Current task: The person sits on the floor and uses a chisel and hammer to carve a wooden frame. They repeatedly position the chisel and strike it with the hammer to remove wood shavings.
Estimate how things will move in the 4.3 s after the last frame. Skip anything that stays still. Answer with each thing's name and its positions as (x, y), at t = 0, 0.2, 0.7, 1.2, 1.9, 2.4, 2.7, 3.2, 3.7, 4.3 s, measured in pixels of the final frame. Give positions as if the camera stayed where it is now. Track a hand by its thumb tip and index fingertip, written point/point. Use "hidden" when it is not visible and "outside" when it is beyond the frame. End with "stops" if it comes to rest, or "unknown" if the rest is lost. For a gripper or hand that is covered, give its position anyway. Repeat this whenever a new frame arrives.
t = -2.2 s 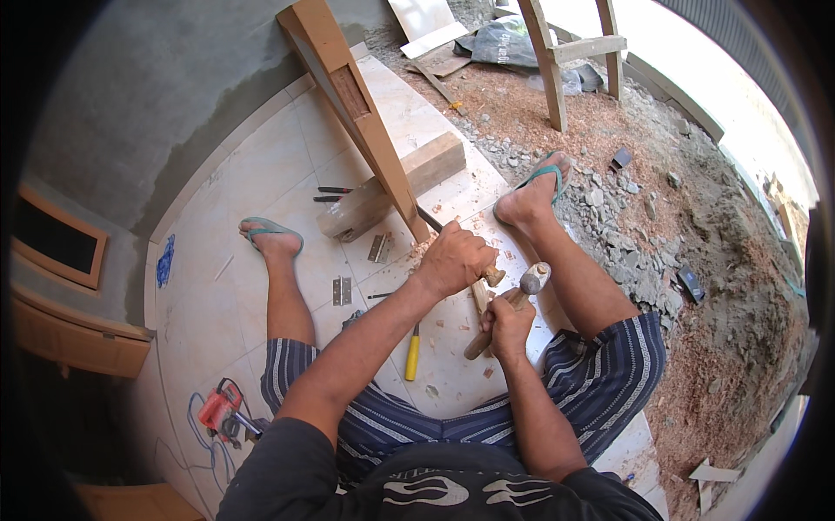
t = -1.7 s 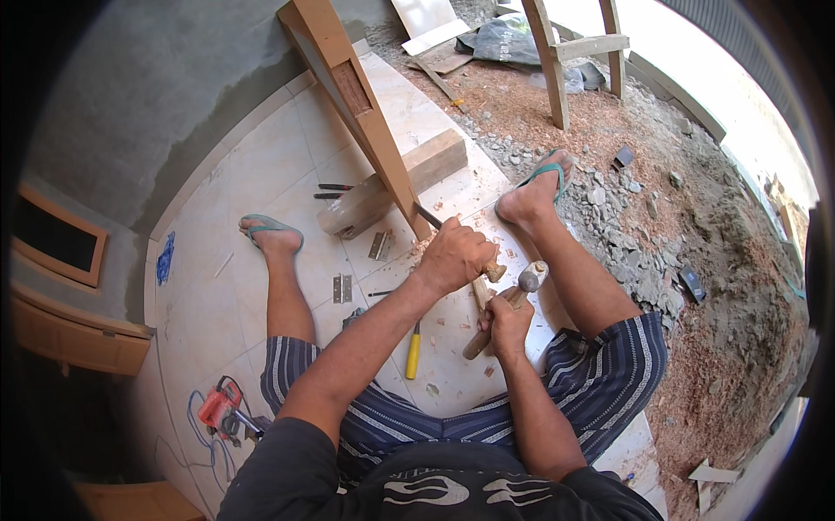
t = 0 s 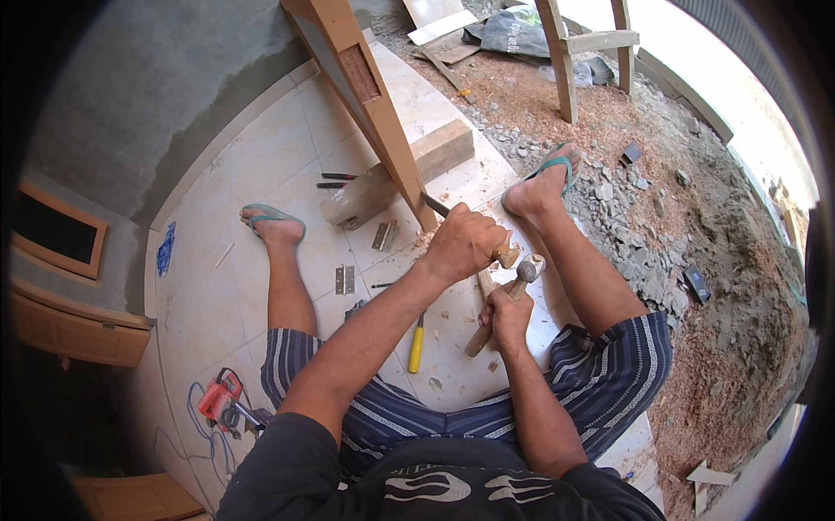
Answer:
right hand: (493, 293)/(495, 298) (491, 293)/(494, 297) (487, 295)/(491, 298) (486, 295)/(487, 298) (484, 296)/(487, 299) (480, 296)/(481, 302) (473, 298)/(476, 302) (490, 291)/(495, 296) (487, 282)/(490, 290) (490, 291)/(493, 294)

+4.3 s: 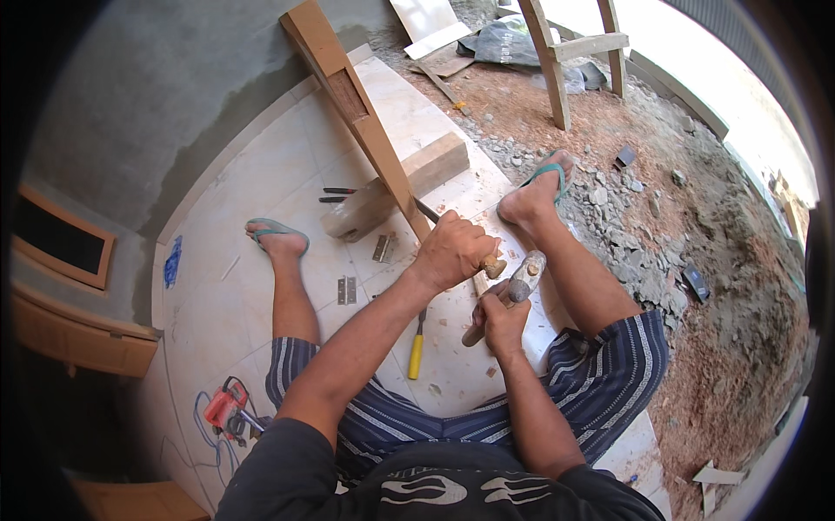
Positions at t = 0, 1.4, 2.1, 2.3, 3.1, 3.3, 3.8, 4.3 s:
left hand: (495, 248)/(481, 254) (495, 241)/(474, 250) (496, 241)/(474, 249) (495, 240)/(473, 249) (497, 237)/(476, 246) (496, 236)/(475, 246) stops

